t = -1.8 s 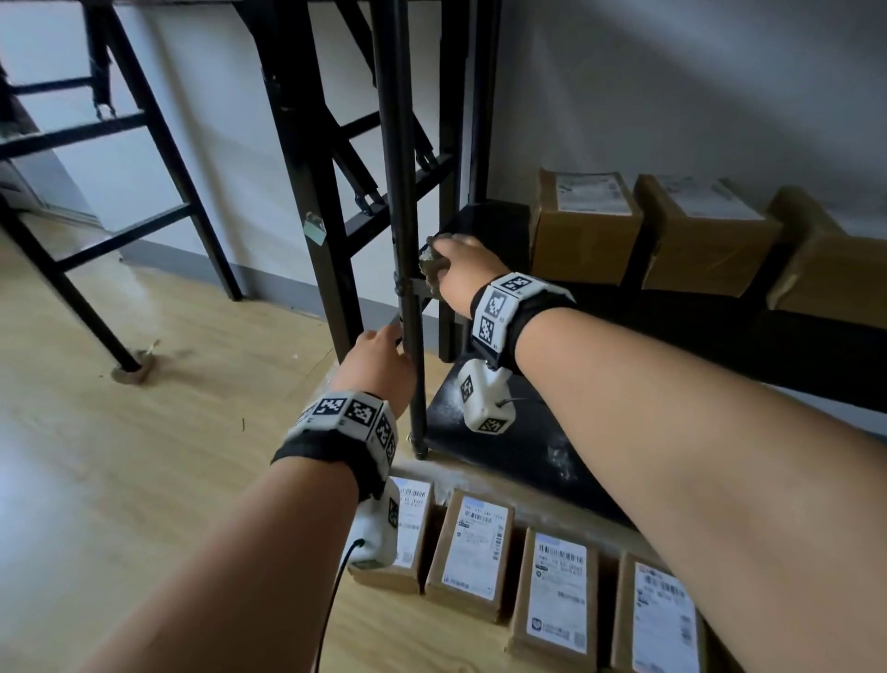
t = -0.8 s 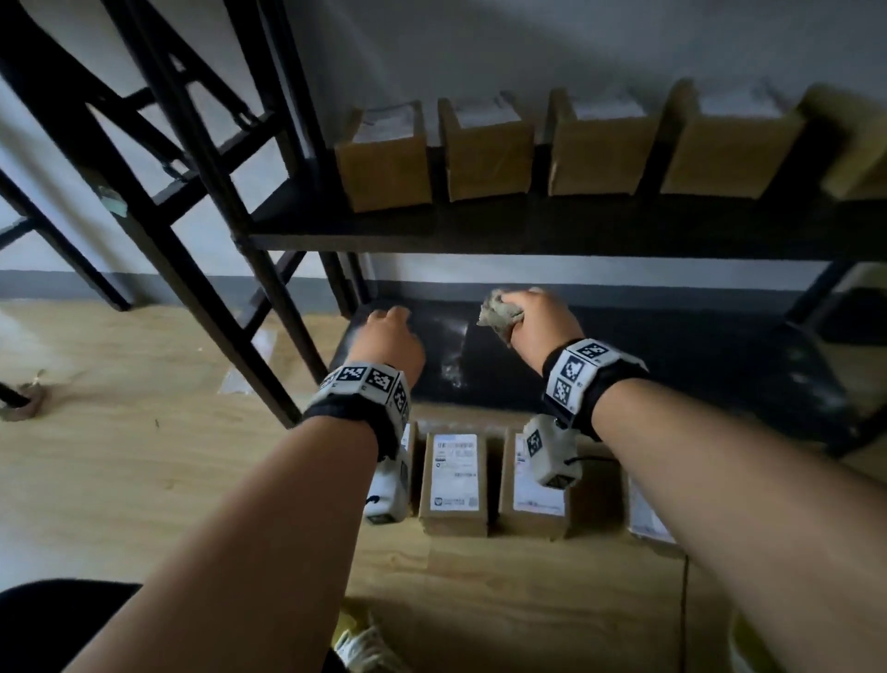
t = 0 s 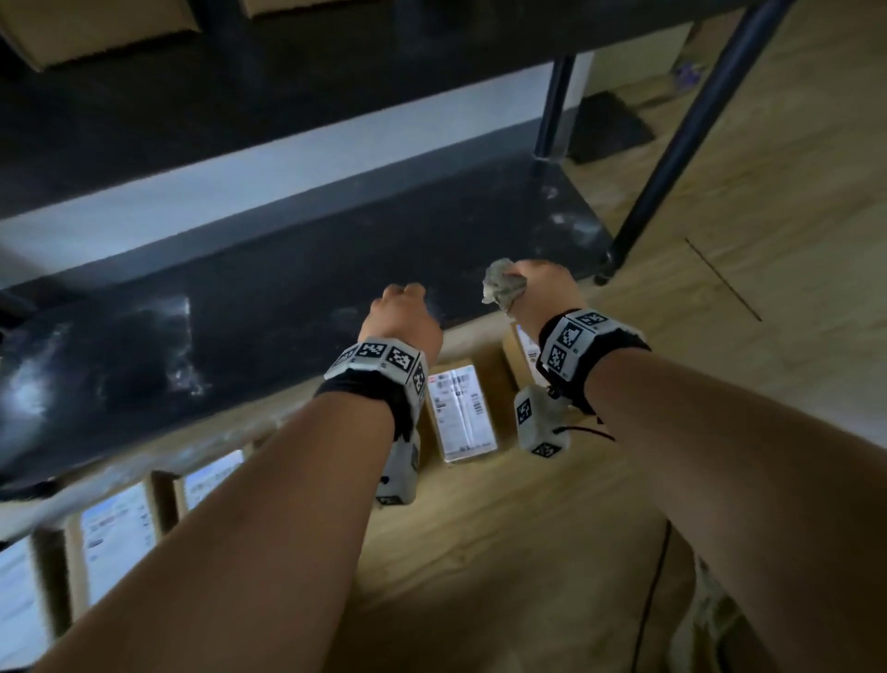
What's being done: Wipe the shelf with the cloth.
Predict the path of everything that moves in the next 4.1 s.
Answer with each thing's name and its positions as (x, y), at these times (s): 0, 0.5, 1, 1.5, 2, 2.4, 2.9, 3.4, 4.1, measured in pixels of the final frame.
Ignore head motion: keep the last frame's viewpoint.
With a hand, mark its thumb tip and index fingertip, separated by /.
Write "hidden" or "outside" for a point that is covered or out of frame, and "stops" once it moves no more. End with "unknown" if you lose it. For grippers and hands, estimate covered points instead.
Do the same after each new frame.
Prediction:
crumpled gray cloth: (502, 283) (545, 255) (573, 249) (558, 230) (596, 216) (566, 251) (583, 234) (578, 216) (521, 219)
left hand: (421, 316)/(421, 287) (497, 271)/(489, 254) (519, 272)/(512, 249) (518, 264)/(509, 242) (508, 267)/(499, 245) (497, 268)/(491, 244) (499, 276)/(491, 242) (489, 259)/(481, 232) (488, 243)/(481, 219)
right hand: (512, 287)/(504, 274) (563, 258)/(549, 244) (584, 260)/(573, 244) (578, 257)/(557, 238) (585, 251)/(589, 255) (578, 264)/(581, 266) (603, 246)/(583, 235) (580, 246)/(577, 217) (545, 240)/(529, 222)

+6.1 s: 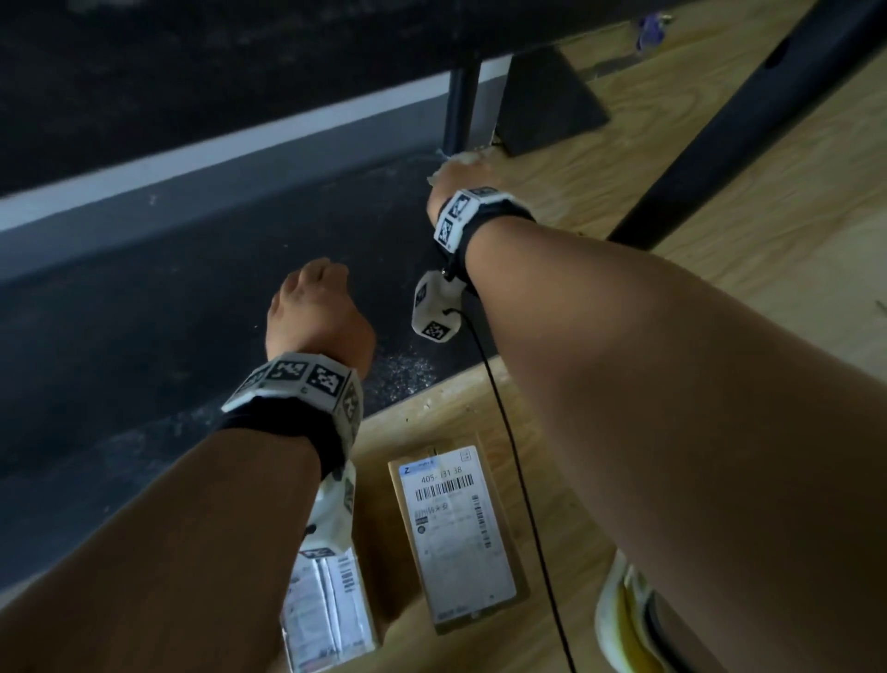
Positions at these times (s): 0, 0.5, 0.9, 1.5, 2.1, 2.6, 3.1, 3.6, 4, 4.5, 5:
crumpled gray cloth: (462, 160) (381, 171) (373, 246) (397, 337) (438, 216) (360, 267) (375, 366) (391, 349) (330, 375) (306, 345) (365, 356)
left hand: (338, 308)/(339, 260) (317, 305)/(317, 259) (301, 327)/(304, 280) (295, 417)/(297, 354) (327, 370)/(329, 315) (292, 353)/(294, 306) (285, 427)/(293, 371) (253, 447)/(255, 385) (194, 482)/(196, 433) (167, 495)/(166, 428) (157, 535)/(151, 463)
right hand: (445, 189)/(452, 178) (399, 187)/(405, 167) (381, 243)/(404, 244) (408, 322)/(419, 331) (450, 232)/(463, 205) (361, 264)/(385, 272) (387, 351)/(402, 353) (405, 379)/(410, 346) (351, 374)/(354, 369) (332, 346)/(342, 326) (376, 375)/(391, 340)

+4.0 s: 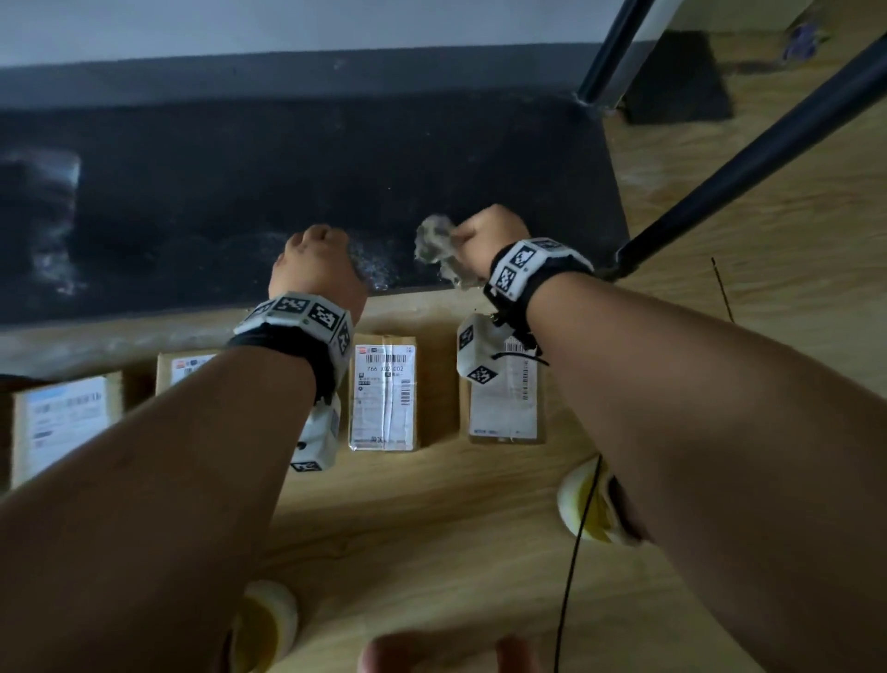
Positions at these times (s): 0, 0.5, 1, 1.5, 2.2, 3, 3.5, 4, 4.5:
crumpled gray cloth: (438, 243) (425, 216) (469, 238) (350, 241) (396, 189) (406, 156) (489, 104) (385, 147) (357, 246)
left hand: (339, 269)/(343, 241) (317, 274)/(322, 232) (306, 296)/(309, 251) (267, 283)/(269, 237) (305, 240)/(303, 199) (331, 217)/(326, 178) (325, 204)/(328, 166) (304, 225)/(296, 187) (268, 286)/(268, 236)
right hand: (456, 245)/(456, 246) (447, 220)/(455, 211) (475, 253)/(492, 234) (362, 250)/(371, 238) (410, 196)/(424, 188) (424, 164)/(435, 156) (478, 114)/(511, 99) (404, 161)/(411, 145) (377, 250)/(387, 242)

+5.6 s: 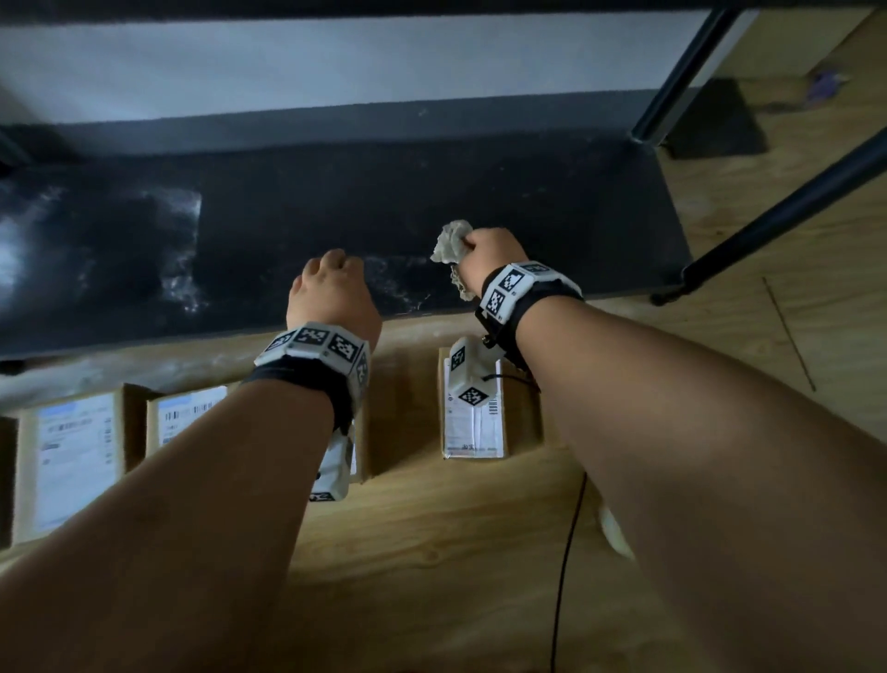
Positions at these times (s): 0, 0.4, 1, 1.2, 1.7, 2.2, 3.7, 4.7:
crumpled gray cloth: (452, 244) (544, 227) (477, 197) (449, 228) (465, 236) (447, 238) (439, 213) (441, 176)
left hand: (350, 294)/(356, 254) (417, 274)/(420, 239) (407, 263)/(408, 223) (405, 254)/(407, 220) (381, 284)/(387, 251) (366, 286)/(371, 251) (323, 287)/(321, 249) (300, 278)/(299, 236)
right hand: (467, 251)/(465, 260) (547, 243)/(559, 233) (494, 197)/(501, 192) (470, 225)/(478, 223) (469, 235)/(482, 260) (462, 240)/(465, 254) (466, 215)/(461, 207) (447, 185)/(459, 178)

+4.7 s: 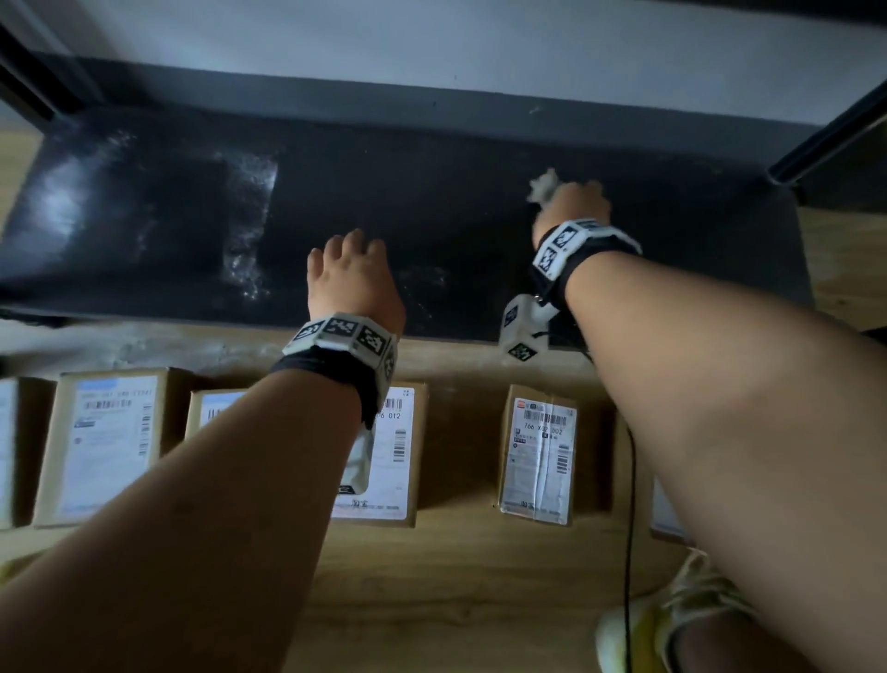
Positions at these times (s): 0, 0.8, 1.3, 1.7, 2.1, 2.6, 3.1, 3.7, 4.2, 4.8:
crumpled gray cloth: (543, 187) (396, 257) (475, 281) (354, 272) (390, 235) (293, 225) (382, 173) (464, 156) (447, 135) (262, 168)
left hand: (374, 284)/(378, 235) (307, 298)/(324, 258) (252, 324)/(273, 273) (227, 320)/(248, 272) (201, 309)/(219, 261) (205, 278)/(225, 240) (221, 264)/(226, 217) (285, 261)/(290, 203) (294, 247)/(304, 195) (202, 250)/(195, 201)
right hand: (549, 200)/(562, 193) (410, 250)/(435, 247) (482, 302)/(498, 288) (363, 296)/(370, 288) (403, 247)/(419, 247) (316, 239)/(331, 222) (384, 188)/(400, 177) (471, 170)/(490, 166) (447, 149)/(466, 143) (276, 160)/(298, 172)

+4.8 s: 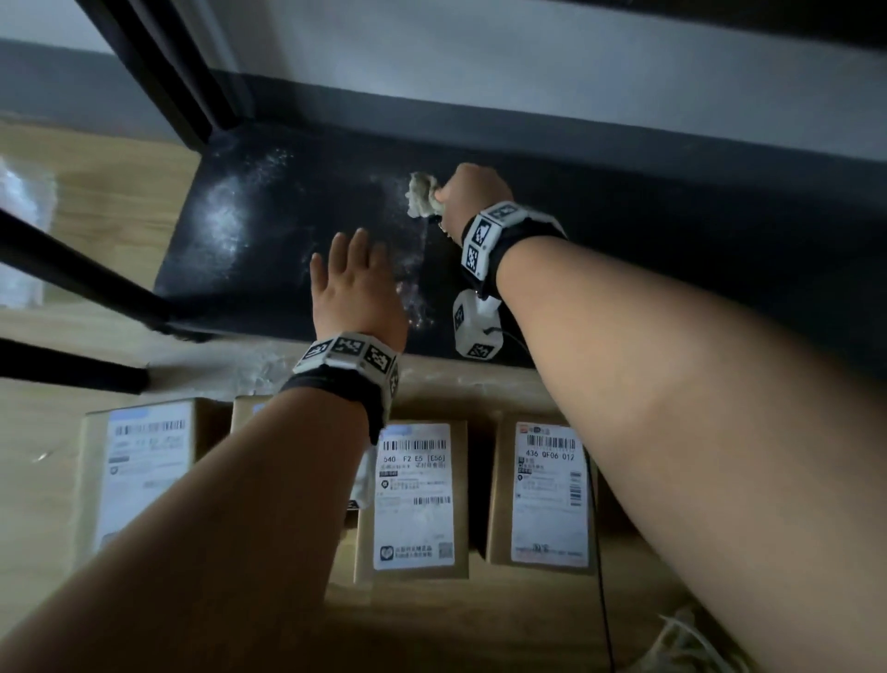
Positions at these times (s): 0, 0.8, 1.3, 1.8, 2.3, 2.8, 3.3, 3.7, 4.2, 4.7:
crumpled gray cloth: (423, 196) (490, 302) (349, 299) (476, 226) (358, 232) (452, 151) (331, 228) (398, 171) (344, 148) (284, 270)
left hand: (381, 280)/(375, 230) (314, 386)/(308, 316) (272, 366)/(267, 304) (266, 312)/(269, 250) (253, 284)/(259, 242) (275, 264)/(279, 214) (247, 272)/(257, 232) (243, 284)/(247, 226) (221, 269)/(225, 216) (220, 295)/(218, 237)
right hand: (442, 189)/(455, 200) (504, 324)/(502, 309) (372, 311)/(370, 296) (484, 247)/(493, 240) (379, 229)/(396, 220) (450, 166)/(472, 144) (343, 228)/(365, 233) (406, 187)/(415, 191) (363, 162)/(377, 142) (293, 265)/(320, 264)

